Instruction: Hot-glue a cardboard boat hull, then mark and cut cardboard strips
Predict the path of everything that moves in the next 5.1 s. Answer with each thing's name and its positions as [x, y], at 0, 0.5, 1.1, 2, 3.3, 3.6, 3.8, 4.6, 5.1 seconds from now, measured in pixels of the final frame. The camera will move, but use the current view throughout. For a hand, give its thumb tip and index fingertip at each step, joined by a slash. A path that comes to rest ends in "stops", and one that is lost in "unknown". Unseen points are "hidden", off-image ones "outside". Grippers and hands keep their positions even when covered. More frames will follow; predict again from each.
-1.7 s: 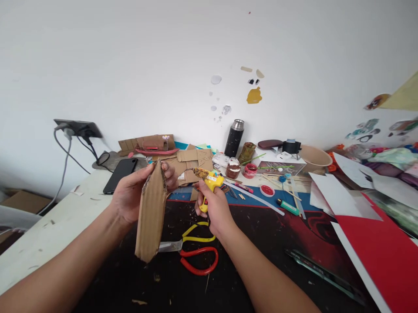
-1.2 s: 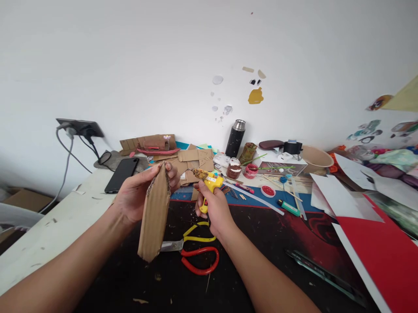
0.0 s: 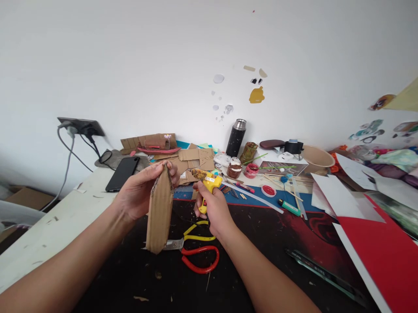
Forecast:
cardboard boat hull: [159, 210] [156, 214] [159, 211] [160, 210] [167, 194] [166, 193] [166, 194] [190, 188] [199, 185]
yellow hot glue gun: [210, 183] [210, 183] [209, 184] [209, 184] [197, 189] [192, 192] [192, 192] [210, 181] [217, 177]
left hand: [167, 167]/[169, 170] [167, 165]/[162, 170] [167, 162]/[164, 168] [166, 161]/[162, 167] [160, 154]/[145, 159] [160, 155]/[145, 159] [160, 156]/[144, 161] [177, 164]/[168, 168] [201, 197]/[187, 197]
right hand: [196, 178]/[195, 189] [196, 179]/[193, 190] [195, 179]/[193, 190] [194, 180]/[192, 192] [171, 202]/[185, 199] [165, 211]/[182, 201] [166, 210]/[181, 202] [196, 179]/[194, 189] [205, 173]/[200, 182]

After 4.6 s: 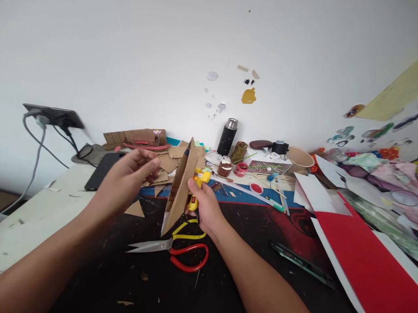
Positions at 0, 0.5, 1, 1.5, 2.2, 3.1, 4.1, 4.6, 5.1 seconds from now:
cardboard boat hull: [180, 186] [189, 183] [190, 183] [188, 188] [175, 202] [178, 202] [171, 202] [181, 194] [171, 192]
yellow hot glue gun: [201, 179] [208, 176] [209, 176] [207, 176] [191, 182] [192, 183] [188, 185] [197, 180] [193, 184]
left hand: [167, 162]/[157, 165] [191, 195]/[177, 195] [190, 196]/[178, 195] [161, 158]/[152, 176] [145, 154]/[149, 148] [143, 158]/[149, 155] [137, 153]/[142, 154] [158, 154]/[159, 162] unknown
right hand: [186, 178]/[185, 187] [196, 171]/[190, 181] [200, 171]/[188, 176] [195, 172]/[182, 180] [184, 183]/[166, 198] [180, 179]/[162, 197] [179, 181]/[159, 205] [186, 175]/[172, 189] [178, 182]/[176, 189]

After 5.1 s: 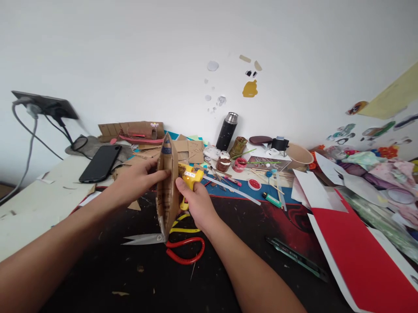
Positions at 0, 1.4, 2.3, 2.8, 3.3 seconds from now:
cardboard boat hull: [167, 186] [173, 178] [173, 178] [173, 179] [160, 177]
right hand: [174, 176]/[173, 183] [172, 178]/[181, 186] [173, 177]/[181, 186] [174, 178]/[181, 185] [181, 172]/[182, 182]

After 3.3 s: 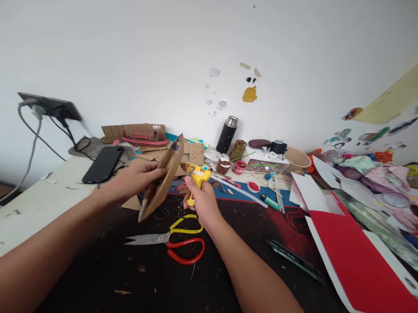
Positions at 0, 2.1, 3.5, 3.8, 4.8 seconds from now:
cardboard boat hull: [163, 178] [160, 193] hidden [154, 180] [158, 181]
yellow hot glue gun: [199, 177] [215, 172] [213, 173] [214, 173] [206, 175]
left hand: [171, 172]/[162, 180] [175, 185]/[171, 184] unknown
right hand: [183, 174]/[183, 183] [208, 161]/[204, 180] [202, 164]/[204, 179] [207, 161]/[201, 170] [197, 166]/[187, 177]

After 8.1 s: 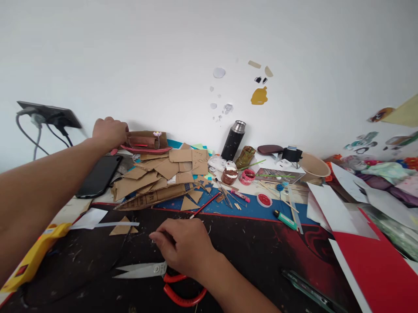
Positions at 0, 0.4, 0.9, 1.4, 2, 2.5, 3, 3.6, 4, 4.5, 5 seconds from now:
long rectangular cardboard sheet with marked lines: [134, 136] [126, 134] [109, 112] [153, 170] [182, 198] [174, 204] [173, 207] [154, 225] [158, 224] [154, 218] [151, 208]
left hand: [126, 133]/[125, 132] [120, 126]/[117, 124] [104, 103]/[91, 103] [142, 176]/[143, 173] [156, 212]/[164, 185] [158, 209]/[152, 213] [160, 212]/[158, 208] [166, 226]/[164, 222] [172, 231]/[168, 224] [168, 225]/[164, 212] [164, 210]/[154, 201]
right hand: [147, 236]/[156, 239] [145, 237]/[155, 240] [147, 233]/[156, 237] [178, 201]/[170, 202] [188, 189]/[185, 201] [181, 198]/[181, 211] [186, 195]/[183, 206] [180, 200]/[182, 208] [183, 196]/[187, 205] [193, 189]/[189, 199] [186, 197]/[186, 204]

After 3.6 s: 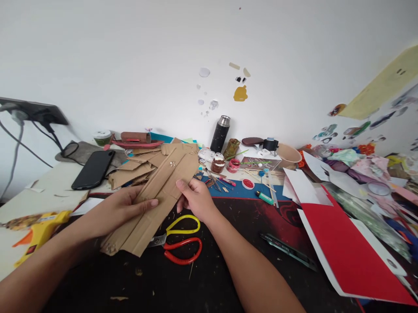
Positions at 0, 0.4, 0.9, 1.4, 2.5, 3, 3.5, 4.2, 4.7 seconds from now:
cardboard boat hull: [153, 182] [153, 182] [153, 182] [153, 182] [153, 182] [153, 182] [154, 180] [155, 178] [151, 163]
long rectangular cardboard sheet with marked lines: [153, 199] [157, 199] [153, 194] [149, 186] [134, 183] [138, 205] [139, 198] [143, 216] [145, 200]
left hand: [164, 201]/[161, 203] [170, 204]/[165, 203] [165, 200]/[160, 194] [161, 189]/[151, 186] [142, 175]/[138, 177] [152, 190]/[156, 209] [131, 169]/[137, 170] [143, 188]/[144, 178] [131, 180]/[130, 167]
right hand: [175, 179]/[177, 190] [177, 177]/[181, 188] [185, 171]/[182, 182] [180, 180]/[179, 186] [189, 170]/[188, 172] [195, 166]/[195, 168] [195, 165]/[197, 177] [187, 170]/[191, 181] [197, 165]/[200, 176]

